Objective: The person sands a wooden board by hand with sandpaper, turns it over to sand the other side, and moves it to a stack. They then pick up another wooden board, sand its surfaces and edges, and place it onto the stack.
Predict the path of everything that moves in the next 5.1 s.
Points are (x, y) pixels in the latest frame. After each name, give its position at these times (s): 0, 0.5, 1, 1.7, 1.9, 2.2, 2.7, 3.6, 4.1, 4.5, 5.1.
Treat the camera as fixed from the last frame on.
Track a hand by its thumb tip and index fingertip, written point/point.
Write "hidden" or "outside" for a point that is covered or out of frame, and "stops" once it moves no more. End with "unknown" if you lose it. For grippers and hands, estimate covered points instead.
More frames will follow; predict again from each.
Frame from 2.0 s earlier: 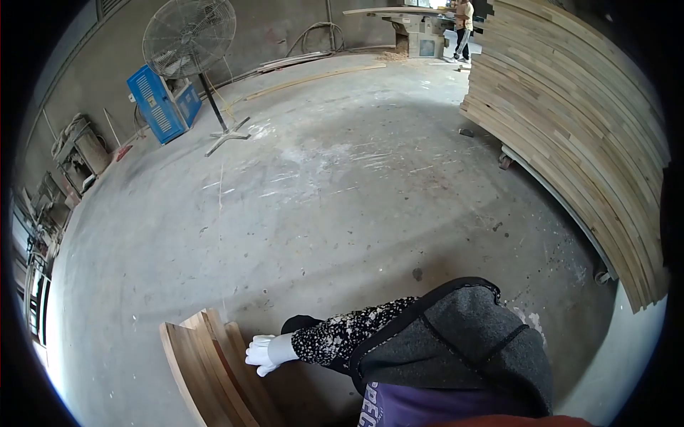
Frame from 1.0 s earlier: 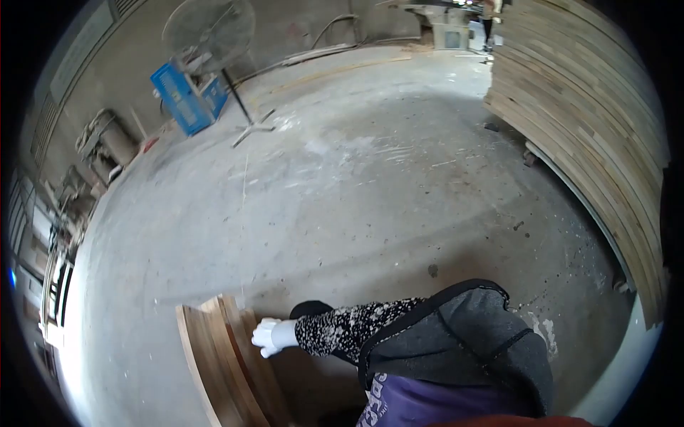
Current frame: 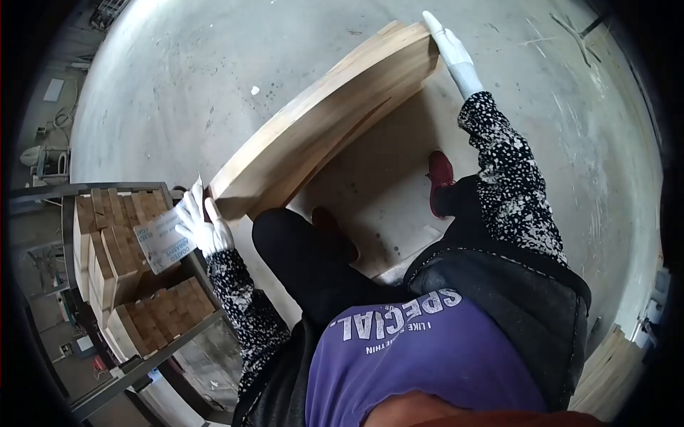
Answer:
curved laminated wooden board: (318, 117) (285, 153) (291, 142) (279, 133) (283, 129) (290, 121) (282, 131) (301, 121) (282, 126) (268, 140) (270, 139)
sandpaper sheet: (171, 235) (292, 88) (165, 236) (277, 87) (263, 98) (369, 47) (158, 226) (245, 87) (173, 177) (315, 55) (176, 165)
left hand: (209, 200)/(196, 185) (373, 85)/(354, 58) (186, 183)/(173, 175) (350, 88)/(339, 65) (350, 76)/(331, 56) (441, 71)/(428, 42) (178, 177)/(166, 175) (309, 95)/(293, 73) (218, 137)/(206, 130) (378, 80)/(358, 53) (227, 134)/(208, 119)
right hand: (431, 24)/(457, 14) (447, 38)/(444, 45) (426, 44)/(427, 51) (445, 45)/(421, 54) (442, 42)/(418, 54) (467, 36)/(414, 45) (451, 36)/(413, 59) (459, 39)/(413, 57) (451, 34)/(416, 52) (450, 34)/(424, 55) (445, 33)/(430, 53)

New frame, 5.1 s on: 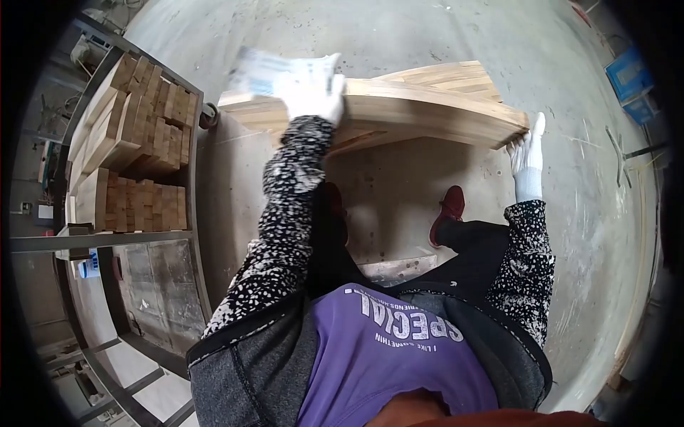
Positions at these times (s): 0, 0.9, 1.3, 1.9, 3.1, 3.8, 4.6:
curved laminated wooden board: (372, 108) (394, 107) (380, 107) (383, 105) (403, 107) (392, 110) (399, 107)
sandpaper sheet: (273, 73) (494, 88) (317, 61) (217, 119) (203, 118) (478, 89) (222, 107)
left hand: (339, 79)/(330, 56) (532, 148)/(534, 121) (331, 93)/(322, 72) (280, 85)/(271, 73) (267, 85)/(257, 71) (527, 146)/(533, 119) (289, 84)/(281, 71)
right hand: (543, 118)/(518, 124) (558, 136)/(521, 117) (552, 127)/(512, 119) (549, 123)/(516, 120) (544, 123)/(519, 121) (552, 132)/(516, 115) (547, 121)/(513, 120)

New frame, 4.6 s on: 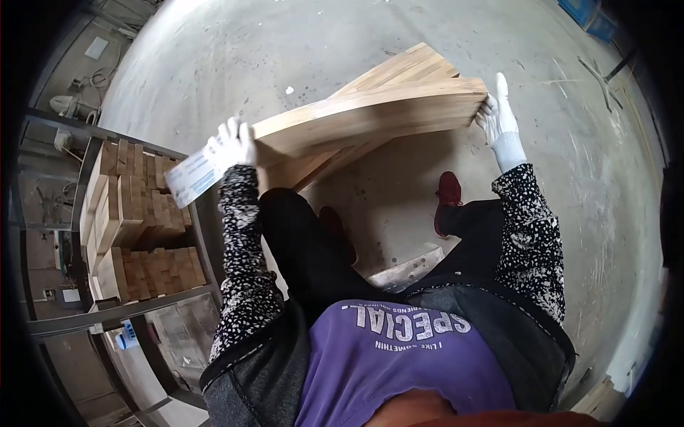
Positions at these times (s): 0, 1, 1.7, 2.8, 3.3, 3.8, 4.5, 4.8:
curved laminated wooden board: (358, 118) (345, 128) (337, 127) (396, 146) (406, 156) (403, 154) (398, 153) (403, 160)
sandpaper sheet: (200, 171) (260, 153) (308, 127) (261, 150) (261, 118) (254, 129) (246, 143) (299, 141)
left hand: (251, 132)/(241, 122) (307, 136)/(291, 122) (363, 130)/(350, 108) (316, 134)/(299, 117) (261, 115)/(251, 115) unknown
right hand: (504, 76)/(474, 89) (455, 102)/(467, 117) (457, 113)/(457, 126) (488, 152)/(482, 161) (487, 149)/(475, 159) unknown

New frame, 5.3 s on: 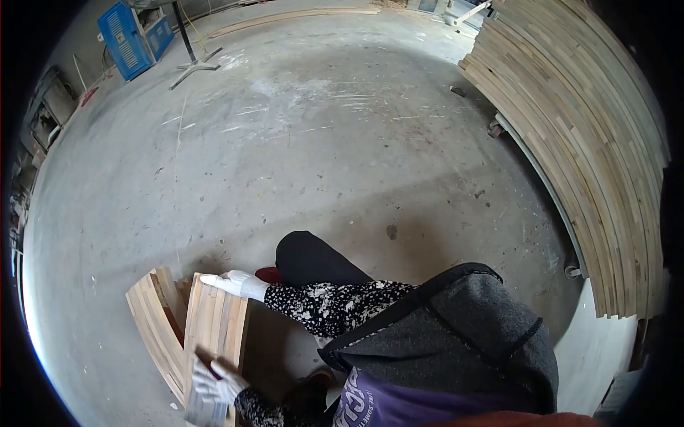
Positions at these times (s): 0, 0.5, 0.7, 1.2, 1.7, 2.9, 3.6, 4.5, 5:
sandpaper sheet: (206, 398) (205, 424) (204, 396) (204, 410) (205, 421) (199, 411) (198, 348) (194, 356) (202, 397)
left hand: (214, 366)/(195, 372) (212, 418)/outside (221, 356)/(199, 359) unknown

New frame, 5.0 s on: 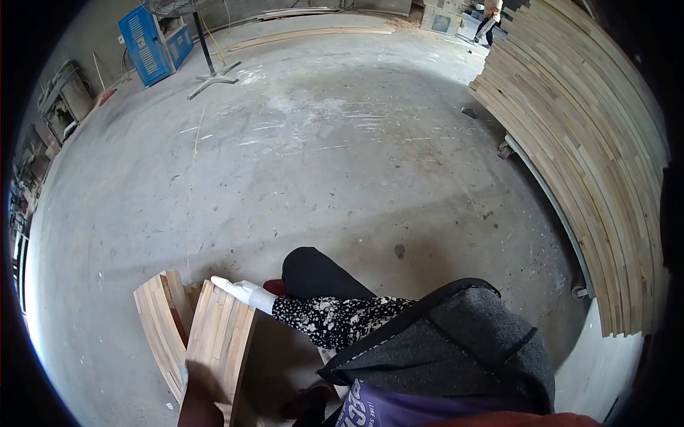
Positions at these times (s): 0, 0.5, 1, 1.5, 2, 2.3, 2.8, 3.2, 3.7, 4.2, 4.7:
curved laminated wooden board: hidden hidden hidden hidden (212, 376) (209, 382) (209, 381) (208, 380) (211, 365) (213, 358) (209, 371)
sandpaper sheet: (200, 397) (207, 383) (216, 367) (220, 346) (218, 330) (221, 332) (217, 333) (207, 324) (203, 323) (187, 384) (202, 341)
left hand: (201, 425)/outside outside (245, 324)/(223, 317) (222, 352)/(201, 346) (233, 333)/(201, 331) (251, 334)/(206, 328) (254, 334)/(212, 323) (239, 302)/(206, 298) (222, 302)/(201, 295) (197, 350)/(180, 346) (221, 314)/(201, 304)

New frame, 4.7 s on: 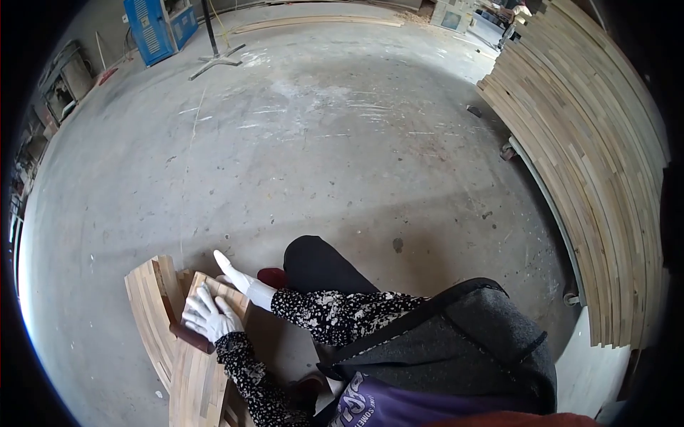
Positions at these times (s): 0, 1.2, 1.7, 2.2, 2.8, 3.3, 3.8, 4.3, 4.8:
curved laminated wooden board: (203, 363) (202, 365) (202, 366) (203, 368) (198, 372) (204, 368) (197, 371) (201, 366) (200, 382)
sandpaper sheet: (196, 331) (229, 338) (212, 379) (205, 410) (211, 373) outside (234, 346) outside (207, 355)
left hand: (216, 303)/(196, 292) (253, 305)/(229, 294) (224, 338)/(202, 334) (205, 376)/(187, 375) (226, 339)/(203, 335) outside (258, 316)/(234, 308) outside (226, 335)/(202, 329)

